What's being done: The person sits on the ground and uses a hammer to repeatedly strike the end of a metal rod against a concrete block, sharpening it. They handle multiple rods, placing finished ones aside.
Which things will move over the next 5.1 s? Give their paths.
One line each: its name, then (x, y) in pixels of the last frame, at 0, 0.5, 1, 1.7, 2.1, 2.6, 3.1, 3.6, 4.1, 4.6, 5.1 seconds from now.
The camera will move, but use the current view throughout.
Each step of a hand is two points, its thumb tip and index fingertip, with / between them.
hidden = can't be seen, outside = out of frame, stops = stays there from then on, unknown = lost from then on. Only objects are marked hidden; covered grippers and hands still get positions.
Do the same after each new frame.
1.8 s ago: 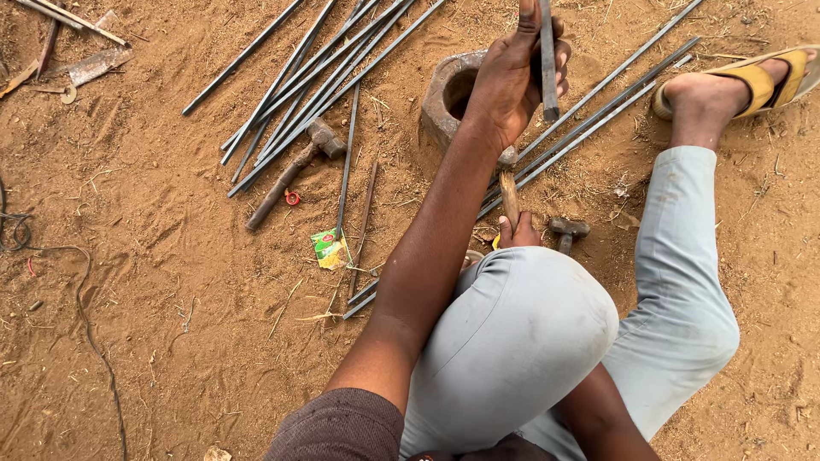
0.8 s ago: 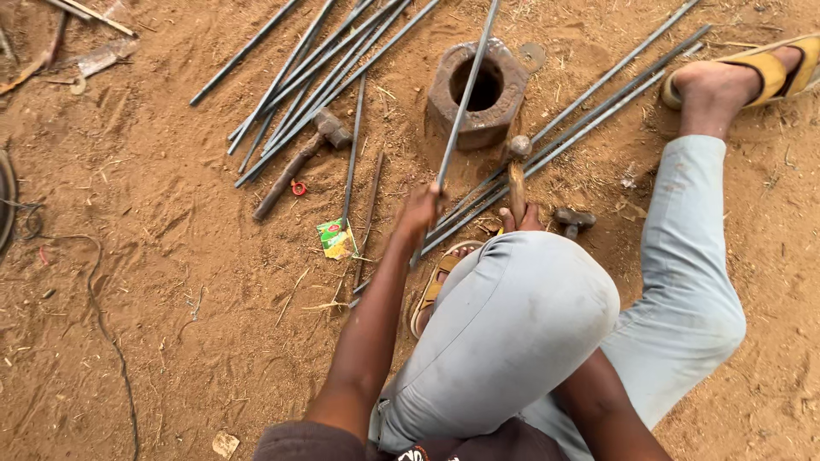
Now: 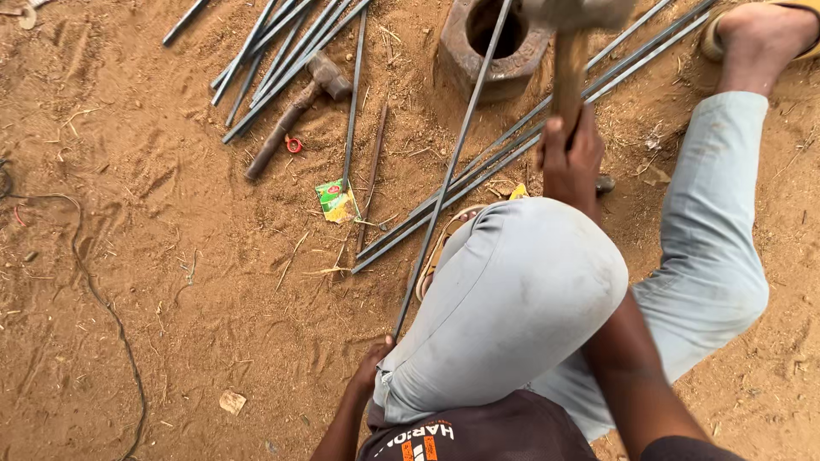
long grey metal rod: (456, 156) (461, 154) (460, 151) (462, 102) (521, 56) (569, 10) (448, 113) (458, 152) (463, 149) (421, 158) (415, 172)
hammer with light wooden handle: (568, 83) (557, 44) (554, 41) (548, 102) (542, 111) (539, 113) (535, 127) (613, 51) (572, 41) (552, 57) (582, 70)
left hand: (390, 336)/(408, 349) (393, 345)/(412, 348) (384, 362)/(403, 363) (434, 195)/(434, 190) (520, 35)/(540, 49) outside (402, 239)/(407, 257) (380, 373)/(392, 381) (381, 373)/(396, 381) (373, 370)/(383, 388) (365, 383)/(362, 406)
right hand: (556, 118)/(555, 112) (550, 11)/(554, 19) (543, 15)/(556, 10) (538, 127)/(550, 129) (530, 125)/(553, 126) (528, 131)/(547, 135) (527, 145)/(533, 149) (596, 59)/(636, 20) (569, 6)/(564, 29) (543, 31)/(547, 37) (574, 63)/(578, 54)

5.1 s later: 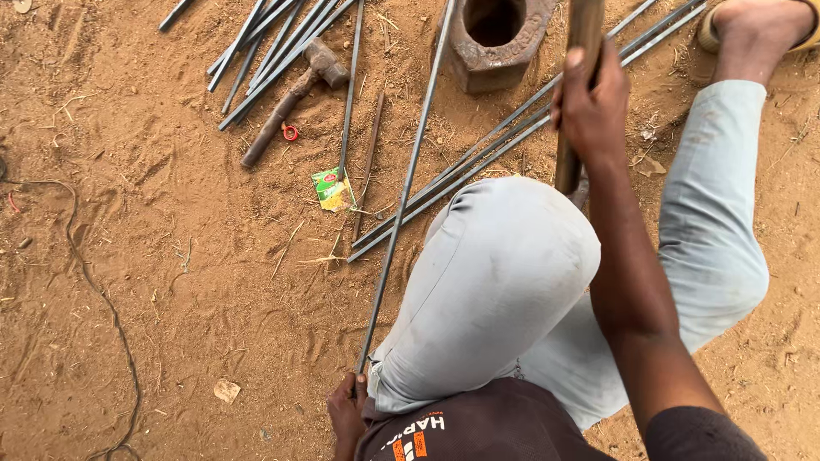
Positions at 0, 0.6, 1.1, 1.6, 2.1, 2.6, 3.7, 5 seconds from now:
long grey metal rod: (413, 164) (428, 171) (427, 159) (453, 102) (530, 46) (588, 3) (469, 61) (467, 104)
hammer with light wooden handle: (580, 58) (603, 41) (509, 33) (560, 121) (520, 155) (510, 151) (518, 147) (557, 60)
left hand: (360, 373)/(357, 396) (364, 372)/(369, 380) (365, 366)/(369, 379) (413, 227)/(402, 214) (529, 11)/(554, 21) outside (449, 137)/(447, 142) (434, 205)/(427, 202)
right hand: (572, 50)/(577, 42) (608, 7)/(596, 37) (497, 5)/(498, 20) (553, 135)/(547, 147) (512, 166)/(523, 170) (502, 173)/(520, 167) (510, 161)/(519, 163) (547, 35)/(552, 52)

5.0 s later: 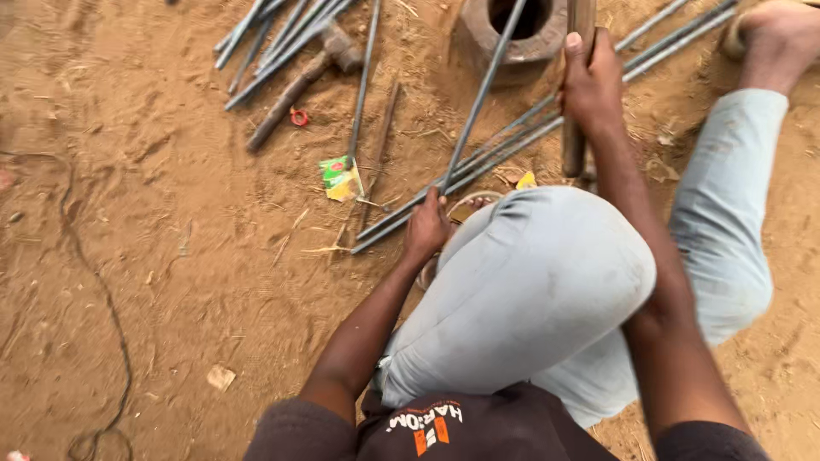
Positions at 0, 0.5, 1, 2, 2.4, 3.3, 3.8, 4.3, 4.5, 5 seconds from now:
long grey metal rod: (482, 97) (509, 51) outside (490, 81) (488, 95) (523, 40) outside outside outside (554, 43)
hammer with light wooden handle: (579, 58) (563, 89) (558, 108) (558, 104) (595, 62) (565, 100) (556, 103) stops
left hand: (442, 199)/(435, 196) (497, 100)/(505, 105) outside (464, 140)/(475, 150) (467, 139)/(472, 157) (517, 60)/(524, 77) outside outside outside (559, 6)/(566, 31)
right hand: (572, 31)/(575, 49) (552, 109)/(565, 118) (545, 114)/(559, 121) (543, 125)/(544, 133) (575, 75)/(588, 64) (553, 117)/(558, 128) (542, 123)/(551, 132) (541, 123)/(546, 135) stops

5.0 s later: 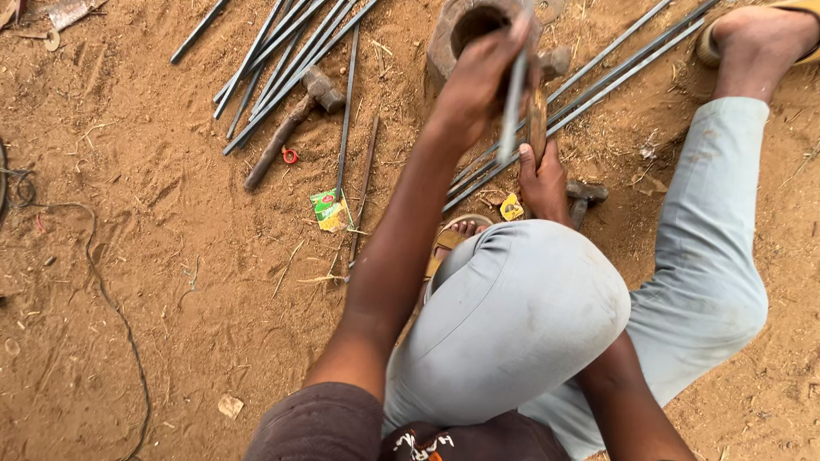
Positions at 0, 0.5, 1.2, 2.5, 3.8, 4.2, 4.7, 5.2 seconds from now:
long grey metal rod: (518, 70) (476, 87) (478, 83) outside outside outside (503, 30) (481, 56)
hammer with light wooden handle: (538, 125) (537, 130) (534, 80) (601, 183) (597, 184) (597, 185) (596, 185) (590, 181)
left hand: (517, 36)/(528, 57) (464, 117)/(475, 131) (469, 107)/(478, 124) (477, 95)/(483, 104) outside outside (494, 52)/(519, 69) (467, 112)/(473, 130)
right hand: (523, 147)/(529, 156) (524, 149)/(525, 157) (524, 69)/(532, 78) (577, 188)/(570, 205) (577, 192)/(573, 212) (579, 195)/(572, 210) (579, 192)/(574, 211) (575, 191)/(570, 201)

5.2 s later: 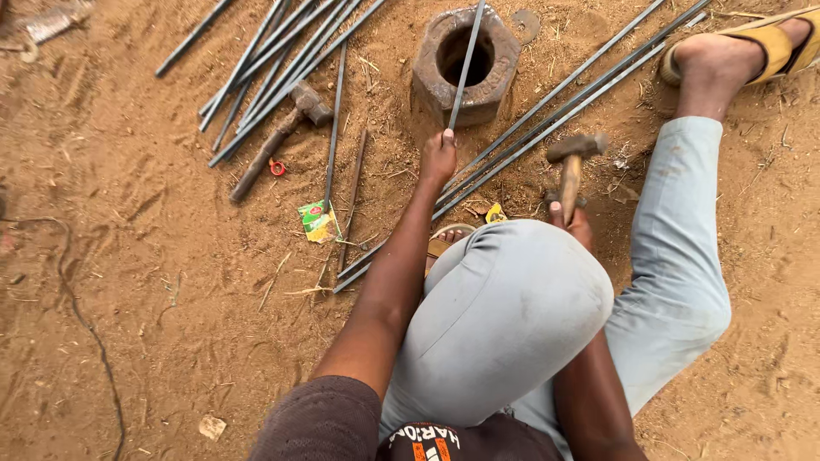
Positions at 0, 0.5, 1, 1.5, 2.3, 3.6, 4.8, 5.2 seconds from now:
long grey metal rod: (464, 74) (464, 93) (469, 87) (469, 34) (369, 85) (299, 231) (368, 216) (367, 212)
hammer with light wooden handle: (569, 192) (510, 99) (499, 127) (583, 178) (564, 197) (571, 200) (619, 95) (547, 89)
left hand: (451, 127)/(458, 144) (451, 136)/(458, 154) (456, 130)/(459, 150) (408, 203)/(409, 226) (372, 124)/(366, 121) (257, 251)/(285, 238) (341, 252)/(339, 243) (335, 252)/(337, 245)
right hand: (555, 201)/(551, 211) (499, 109)/(525, 94) (490, 136)/(497, 130) (700, 17)/(696, 27) (717, 12)/(705, 23) (564, 184)/(557, 193) (615, 99)/(633, 68) (535, 82)/(535, 95)

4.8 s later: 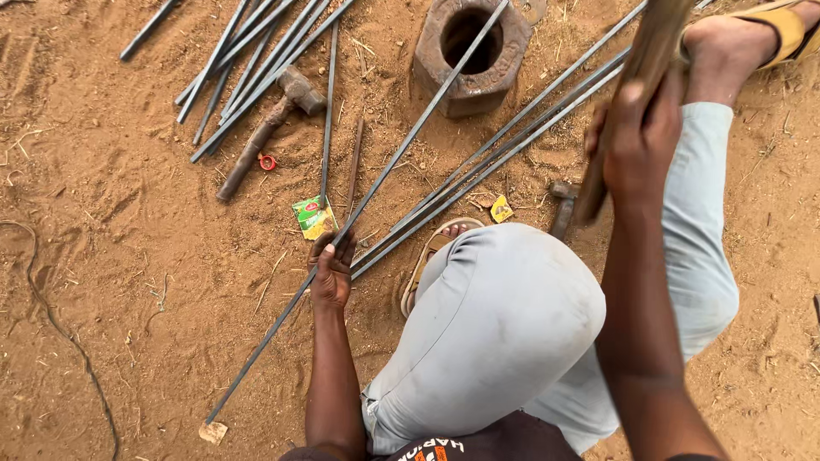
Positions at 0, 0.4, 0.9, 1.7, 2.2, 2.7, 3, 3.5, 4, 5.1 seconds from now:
long grey metal rod: (361, 207) (359, 203) (351, 212) (353, 212) (354, 203) (346, 211) (354, 203) (345, 203) (345, 201) (355, 201)
hammer with light wooden handle: (634, 83) (548, 71) (600, 38) (580, 37) (557, 55) (535, 56) (570, 83) (588, 181) (566, 164) (588, 188)
left hand: (334, 246)/(332, 236) (328, 246)/(329, 238) (323, 252)/(326, 240) (325, 248)/(330, 239) (320, 240)/(331, 235) (315, 238)/(326, 238) (325, 231)/(330, 226) (317, 239)/(315, 233) (319, 239)/(318, 228) (321, 239)/(327, 231)
right hand: (632, 89)/(648, 53) (537, 64)/(535, 77) outside/(588, 21) outside/(565, 26) (554, 33)/(548, 41) (523, 24)/(534, 26) (565, 69)/(565, 89) (582, 181)/(575, 195) (560, 174)/(554, 183) (586, 181)/(579, 198)

